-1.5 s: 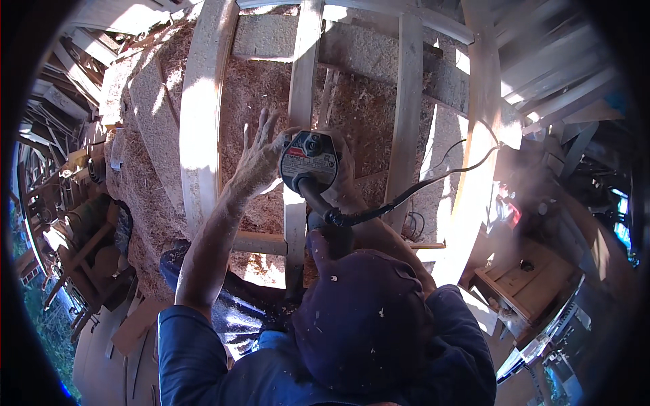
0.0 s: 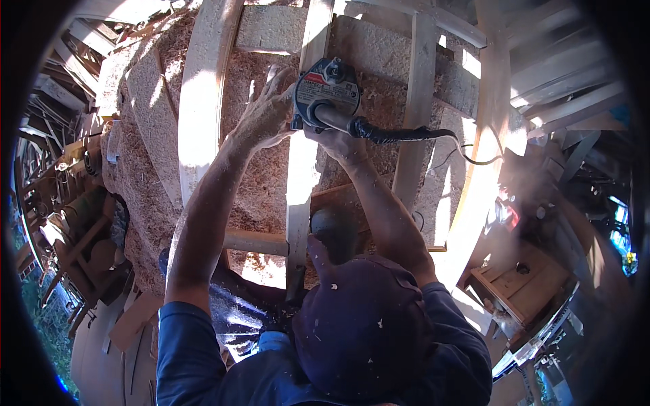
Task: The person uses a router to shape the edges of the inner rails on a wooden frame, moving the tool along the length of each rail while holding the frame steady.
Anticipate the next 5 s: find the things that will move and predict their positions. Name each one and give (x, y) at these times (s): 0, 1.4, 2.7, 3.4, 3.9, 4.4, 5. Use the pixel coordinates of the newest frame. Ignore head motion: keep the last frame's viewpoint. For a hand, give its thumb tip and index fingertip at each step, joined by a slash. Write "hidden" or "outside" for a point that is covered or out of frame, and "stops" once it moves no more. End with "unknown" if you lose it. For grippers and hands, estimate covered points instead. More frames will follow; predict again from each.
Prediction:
corded trim router: (325, 96) (310, 133) (311, 157) (309, 140) (334, 154) (347, 75) (333, 196)
left hand: (305, 123)/(303, 82) (300, 153)/(300, 105) (297, 161)/(301, 121) (292, 155)/(297, 111) (294, 165)/(303, 128) (308, 127)/(305, 76) (294, 191)/(306, 153)
right hand: (297, 128)/(325, 93) (298, 144)/(325, 108) (296, 161)/(326, 128) (296, 147)/(319, 117) (297, 163)/(311, 139) (316, 114)/(325, 91) (298, 193)/(323, 163)

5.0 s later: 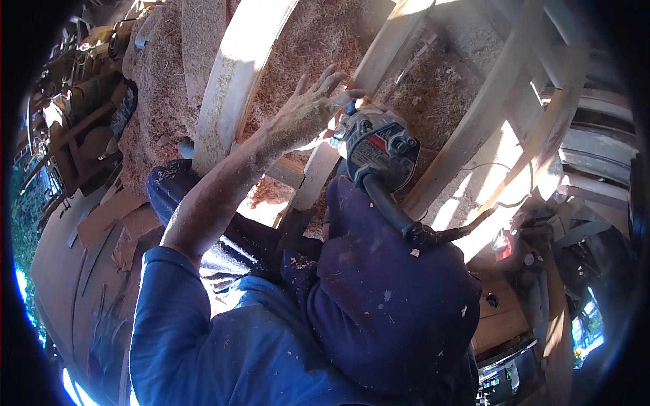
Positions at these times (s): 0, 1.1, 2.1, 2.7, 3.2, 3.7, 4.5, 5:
corded trim router: (376, 147) (413, 82) (566, 171) outside (440, 399) (438, 338) (449, 327) (444, 321)
short sawdust-covered wooden board: (494, 32) (494, 32) (494, 32) (494, 32) (494, 32) (387, 174) (360, 190) (332, 232)
left hand: (332, 126)/(363, 93) (354, 94)/(381, 51) (398, 88)/(378, 39) (257, 189)/(283, 163) (307, 204)/(329, 173) (371, 187)/(403, 146) (364, 181)/(409, 145) (341, 201)/(358, 176)
right hand: (345, 128)/(387, 109) (365, 89)/(389, 67) (549, 178)/(564, 165) outside (402, 365)/(455, 366) (414, 312)/(449, 308) (424, 302)/(449, 300) (424, 295)/(440, 294)

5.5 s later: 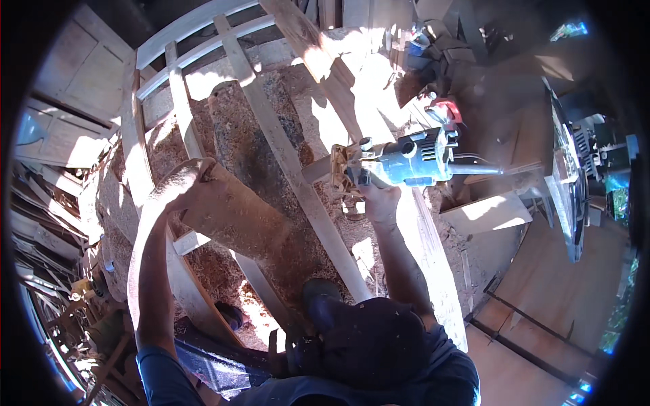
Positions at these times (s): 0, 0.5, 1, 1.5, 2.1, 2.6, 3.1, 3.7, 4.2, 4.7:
corded trim router: (401, 162) (393, 213) (335, 198) (236, 147) (208, 127) (220, 140) (229, 146) (220, 143) (211, 137) (211, 130)
left hand: (229, 188)/(220, 175) (436, 5)/outside (178, 202)/(165, 186) (216, 214)/(194, 191) (221, 182)/(202, 152) (225, 185)/(210, 156) (229, 192)/(216, 165) (223, 193)/(209, 166) (219, 189)/(199, 154) (219, 181)/(201, 147)
right hand: (361, 184)/(360, 171) (352, 227)/(371, 202) (317, 209)/(313, 188) (230, 184)/(230, 154) (209, 152)/(208, 133) (217, 167)/(213, 143) (227, 178)/(225, 147) (221, 168)/(220, 145) (205, 174)/(205, 149) (208, 164)/(208, 135)

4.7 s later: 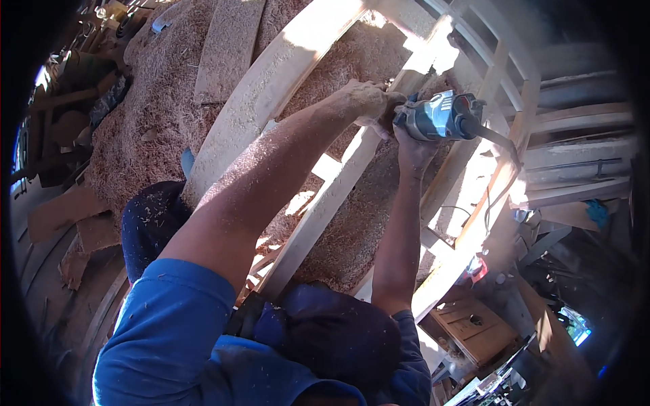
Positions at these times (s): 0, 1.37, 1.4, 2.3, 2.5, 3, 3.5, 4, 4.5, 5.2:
corded trim router: (437, 117) (436, 86) (435, 91) (369, 143) (379, 126) (397, 99) (347, 175) (352, 162) (385, 118) (327, 183)
left hand: (384, 145)/(405, 100) (386, 121)/(406, 78) (387, 124)/(407, 80) (329, 159)/(356, 128) (335, 148)/(358, 119) (351, 133)/(375, 103) (306, 174)/(334, 147) (314, 172)/(340, 148) (342, 149)/(361, 114) (304, 183)/(326, 154)
right hand: (395, 122)/(427, 110) (401, 100)/(435, 88) (400, 102)/(435, 91) (337, 166)/(383, 146) (351, 152)/(400, 139) (368, 127)/(412, 114) (335, 185)/(378, 175) (331, 178)/(376, 161) (356, 147)/(404, 130) (323, 200)/(365, 186)

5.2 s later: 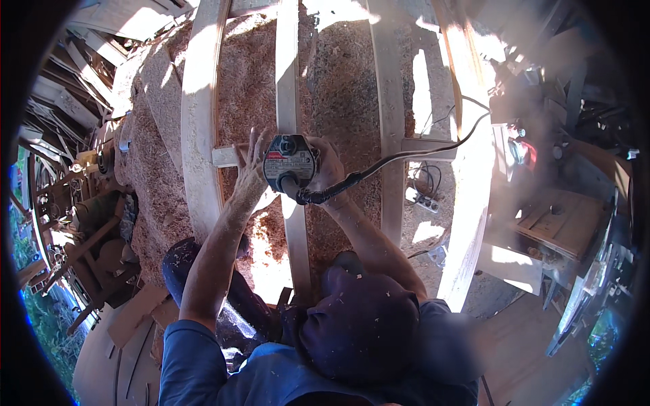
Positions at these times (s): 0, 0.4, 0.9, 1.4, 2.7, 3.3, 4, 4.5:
corded trim router: (289, 163) (289, 189) (291, 170) (284, 115) (265, 215) (276, 218) (270, 137) (278, 205)
left hand: (283, 176)/(281, 142) (285, 188)/(283, 155) (285, 174)/(282, 143) (278, 152)/(282, 118) (271, 220)/(271, 203) (277, 209)/(277, 193) (272, 167)/(273, 155) (280, 196)/(277, 177)
right hand: (287, 178)/(305, 143) (290, 190)/(303, 158) (288, 179)/(305, 145) (277, 142)/(300, 104) (286, 214)/(303, 188) (295, 207)/(309, 183) (285, 168)/(300, 130) (291, 198)/(304, 175)

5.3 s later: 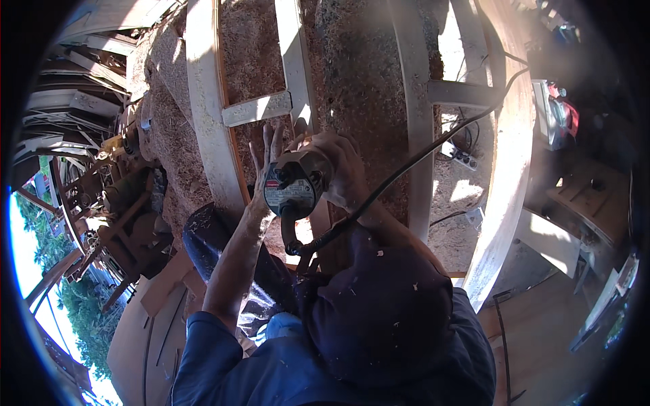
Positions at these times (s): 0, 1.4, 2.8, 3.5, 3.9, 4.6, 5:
corded trim router: (298, 181) (307, 217) (316, 201) (301, 151) (315, 224) (300, 152) (312, 217)
left hand: (307, 173)/(304, 146) (310, 197)/(306, 168) (313, 177)/(304, 142) (306, 162)/(296, 124) (318, 203)/(310, 169) (310, 161)/(297, 124) (316, 201)/(307, 167)
right hand: (306, 175)/(317, 143) (313, 202)/(319, 172) (314, 185)/(320, 159) (303, 162)/(314, 129) (318, 211)/(324, 187) (305, 168)/(316, 132) (314, 207)/(321, 181)

